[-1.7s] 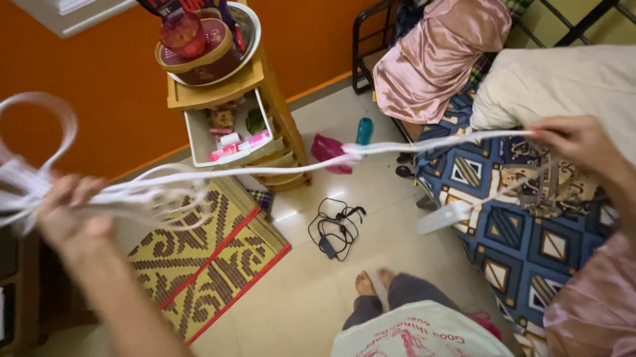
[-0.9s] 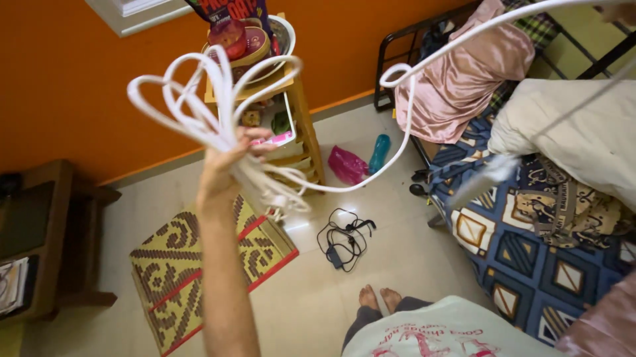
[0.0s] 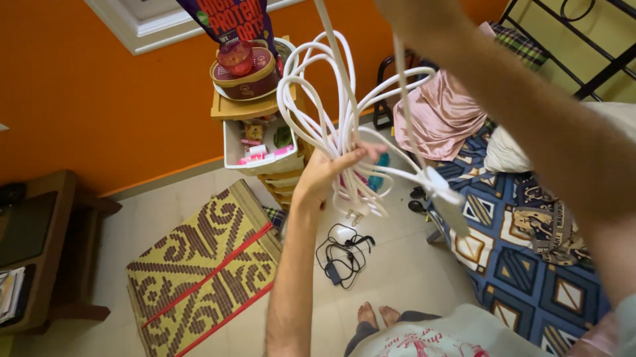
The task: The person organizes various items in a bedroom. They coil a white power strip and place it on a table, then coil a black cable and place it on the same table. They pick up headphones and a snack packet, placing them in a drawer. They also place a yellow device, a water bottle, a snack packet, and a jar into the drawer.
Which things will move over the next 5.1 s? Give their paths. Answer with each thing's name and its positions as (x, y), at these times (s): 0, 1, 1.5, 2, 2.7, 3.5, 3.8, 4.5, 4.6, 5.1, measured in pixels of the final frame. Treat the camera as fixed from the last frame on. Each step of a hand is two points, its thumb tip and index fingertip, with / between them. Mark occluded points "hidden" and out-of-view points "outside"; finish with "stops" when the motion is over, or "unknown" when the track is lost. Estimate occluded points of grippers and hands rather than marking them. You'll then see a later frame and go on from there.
white power strip with cord: (447, 201) (345, 172) (349, 184) (347, 129) (173, 314) (82, 319) (43, 289) outside outside outside
left hand: (365, 152)/(368, 144) (318, 113)/(322, 122) (302, 130)/(301, 139) (221, 236)/(228, 224) (147, 345)/(161, 302) (53, 328)/(73, 306) (30, 292)/(43, 284) outside outside outside
right hand: outside/(358, 7) (308, 51)/(315, 29) (376, 169)/(350, 173) (350, 133)/(329, 152) (134, 325)/(150, 264) (131, 261)/(118, 309) (73, 256)/(97, 295) (3, 260)/(13, 280) outside/(6, 276) outside/(9, 234)

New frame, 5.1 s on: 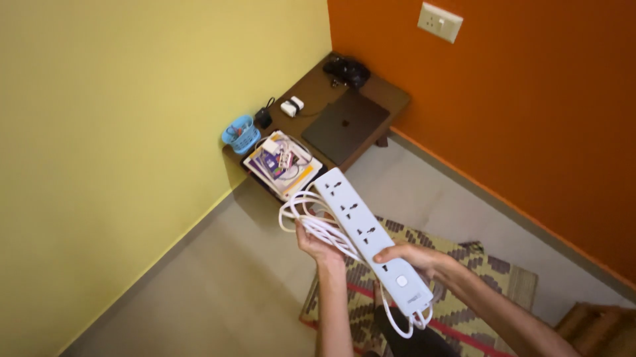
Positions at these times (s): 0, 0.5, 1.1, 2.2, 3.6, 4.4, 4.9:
white power strip with cord: (373, 240) (337, 148) (330, 94) (318, 75) (309, 51) hidden hidden
left hand: (294, 219)/(308, 206) (289, 132)/(297, 130) (290, 88)/(294, 82) (297, 97)/(297, 96) (320, 111)/(329, 112) (426, 168)/(434, 180) (484, 322)/(487, 338)
right hand: (380, 258)/(373, 257) (345, 160)/(339, 152) (339, 101)/(341, 100) (332, 66)/(325, 65) (352, 90)/(354, 90) (453, 202)/(455, 202) outside

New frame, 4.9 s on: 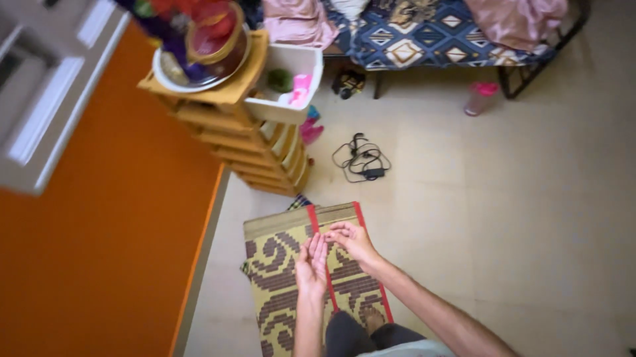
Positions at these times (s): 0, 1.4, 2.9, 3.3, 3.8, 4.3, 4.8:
left hand: (301, 246)/(312, 237) (398, 90)/(401, 89) (373, 156)/(364, 171) (370, 169)/(362, 189) (362, 158)/(361, 168) (364, 157)/(366, 158) (354, 158)/(355, 159)
right hand: (333, 233)/(330, 229) (418, 71)/(413, 73) (368, 115)/(368, 116) (356, 152)/(349, 146) (371, 165)/(358, 162) (375, 157)/(365, 161) (361, 153)/(353, 151)

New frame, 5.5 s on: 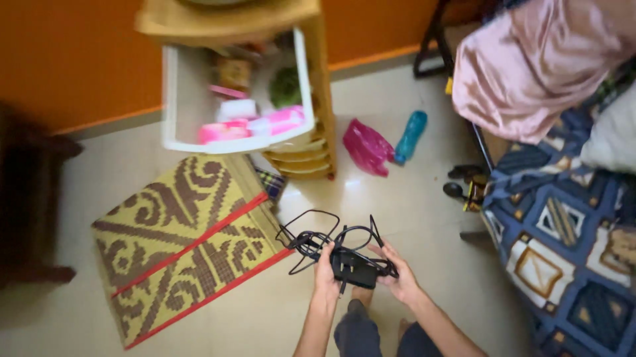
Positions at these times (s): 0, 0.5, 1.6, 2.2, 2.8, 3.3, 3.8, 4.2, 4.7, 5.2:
black power adapter with cable: (348, 261) (243, 342) outside outside outside outside outside outside outside outside
left hand: (331, 243)/(335, 246) (225, 308)/(237, 305) outside outside outside outside outside outside outside outside
right hand: (387, 249)/(380, 239) (296, 288)/(293, 273) outside outside outside outside outside outside outside outside

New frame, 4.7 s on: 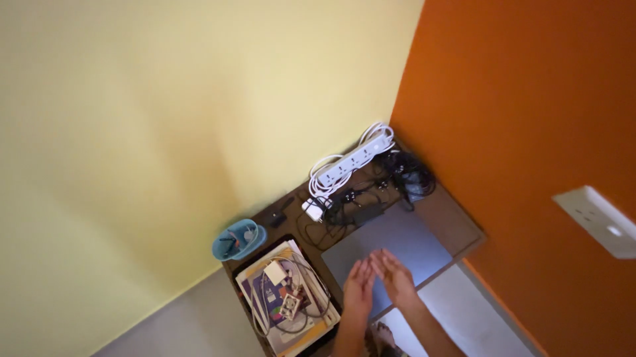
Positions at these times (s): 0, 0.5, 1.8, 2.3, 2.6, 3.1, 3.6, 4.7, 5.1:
left hand: (362, 266)/(361, 258) (393, 343)/(398, 325) outside outside outside outside outside outside outside
right hand: (387, 258)/(382, 250) (438, 343)/(428, 328) outside unknown

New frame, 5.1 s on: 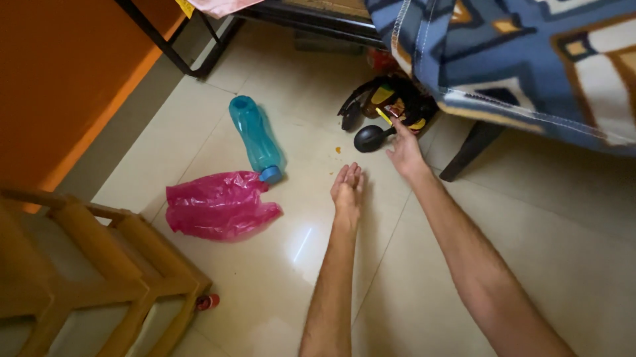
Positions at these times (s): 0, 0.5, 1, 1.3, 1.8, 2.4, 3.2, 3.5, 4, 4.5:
black headphones: (374, 116) (381, 145) (358, 196) (352, 183) (326, 178) (320, 183) (313, 183) (311, 201) outside hidden
yellow and black snack packet: (403, 113) (403, 113) (403, 113) (403, 113) (403, 113) (419, 225) (403, 262) hidden hidden hidden
left hand: (350, 175)/(347, 166) (344, 171)/(340, 167) (325, 202)/(325, 201) (320, 189)/(321, 192) (300, 194)/(302, 191) (292, 202)/(294, 198) (287, 206)/(289, 201) (289, 232)/(291, 226) outside unknown
right hand: (399, 120)/(394, 122) (391, 169)/(392, 165) (385, 200)/(387, 195) (387, 188)/(391, 184) (413, 180)/(424, 173) (408, 193)/(428, 187) (407, 194)/(421, 194) (417, 191)/(431, 189) outside unknown

